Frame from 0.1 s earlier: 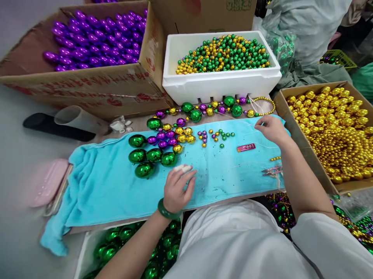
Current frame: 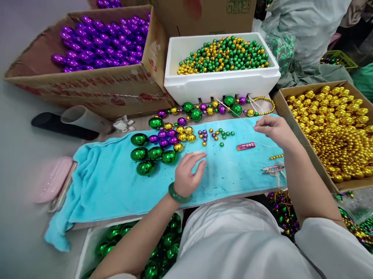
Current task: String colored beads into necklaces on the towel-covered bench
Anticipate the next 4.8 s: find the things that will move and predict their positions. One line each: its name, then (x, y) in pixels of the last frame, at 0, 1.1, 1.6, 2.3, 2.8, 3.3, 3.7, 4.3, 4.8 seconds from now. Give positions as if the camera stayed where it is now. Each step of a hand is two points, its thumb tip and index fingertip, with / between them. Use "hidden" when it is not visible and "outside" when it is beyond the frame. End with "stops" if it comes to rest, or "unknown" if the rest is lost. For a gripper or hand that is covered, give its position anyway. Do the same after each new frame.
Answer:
long needle with white thread: (238, 115) (182, 102) (218, 121) (244, 140) (254, 132) (249, 139) (249, 144) (253, 132) (252, 134)
small green bead: hidden hidden hidden hidden (235, 125) (230, 121) (231, 124) (260, 145) (259, 148)
left hand: (204, 163)/(207, 156) (228, 128)/(230, 126) (232, 125)/(235, 127) (246, 141)/(246, 136) (236, 126)/(237, 124) (228, 120)/(230, 117) (232, 126)/(229, 114) (271, 170)/(281, 155) (260, 178)/(266, 176)
right hand: (254, 129)/(256, 131) (248, 140)/(241, 131) (254, 140)/(251, 135) (255, 150)/(254, 151) (269, 148)/(267, 149) (268, 155)/(267, 155) (265, 155)/(264, 156) (262, 148)/(262, 149) (261, 152)/(261, 152)

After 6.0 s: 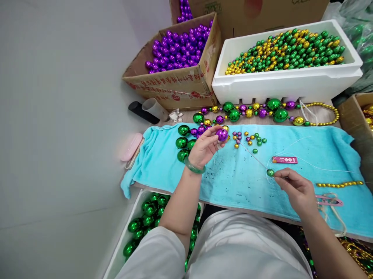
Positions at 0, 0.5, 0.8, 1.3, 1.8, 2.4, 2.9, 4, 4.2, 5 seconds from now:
long needle with white thread: (257, 159) (258, 161) (259, 164) (263, 165) (260, 163) (259, 162) (261, 162) (258, 162) (259, 162) (267, 164)
small green bead: (270, 173) (272, 174) (274, 175) (277, 174) (273, 172) (273, 172) (270, 170) (262, 165) (263, 164) (279, 173)
medium purple bead: (222, 136) (228, 138) (229, 140) (235, 146) (240, 147) (240, 147) (242, 147) (254, 159) (255, 158) (269, 165)
left hand: (219, 137)/(221, 127) (226, 143)/(227, 130) (230, 147)/(229, 130) (237, 152)/(238, 137) (242, 153)/(242, 139) (240, 151)/(242, 139) (244, 151)/(245, 139) (257, 167)/(257, 153) (258, 168)/(258, 154) (242, 144)/(244, 138)
right hand: (277, 178)/(275, 179) (279, 180)/(277, 181) (281, 180)/(280, 183) (285, 179)/(282, 181) (280, 177)/(278, 179) (278, 177)/(277, 178) (277, 175)/(274, 175) (268, 168)/(265, 168) (269, 168)/(266, 168) (285, 177)/(284, 178)

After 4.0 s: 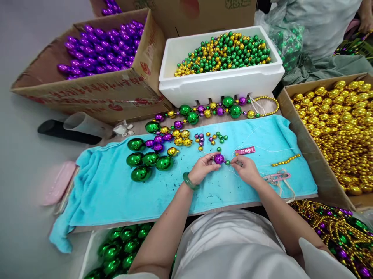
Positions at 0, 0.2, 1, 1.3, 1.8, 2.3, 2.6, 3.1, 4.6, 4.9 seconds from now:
long needle with white thread: (224, 161) (224, 160) (230, 162) (230, 161) (228, 161) (223, 158) (228, 157) (232, 152) (216, 170) (217, 168)
small green bead: (228, 163) (229, 162) (241, 167) (242, 167) (243, 168) (234, 165) (237, 163) (242, 160) (230, 174) (231, 173)
medium purple bead: (219, 159) (220, 158) (232, 162) (232, 162) (234, 164) (226, 160) (230, 158) (234, 154) (221, 171) (222, 169)
small gold bead: (200, 149) (200, 149) (202, 146) (199, 146) (202, 151) (218, 156) (223, 153) (228, 149) (211, 169) (212, 167)
large green bead: (164, 163) (164, 163) (164, 163) (164, 163) (164, 163) (164, 163) (164, 163) (166, 164) (183, 163) (193, 161)
left hand: (222, 166)/(221, 153) (223, 168)/(222, 153) (201, 148)/(203, 142) (197, 149)/(199, 140) (202, 154)/(199, 137) (217, 162)/(214, 147) (198, 160)/(200, 155) (171, 163)/(166, 154) (180, 165)/(184, 150) (192, 165)/(192, 150)
right hand: (233, 164)/(231, 165) (234, 164)/(232, 165) (246, 169)/(246, 170) (246, 169)/(246, 171) (247, 170)/(248, 171) (235, 167)/(236, 168) (240, 166)/(241, 166) (243, 164)/(245, 163) (235, 176)/(235, 177) (236, 174)/(235, 176)

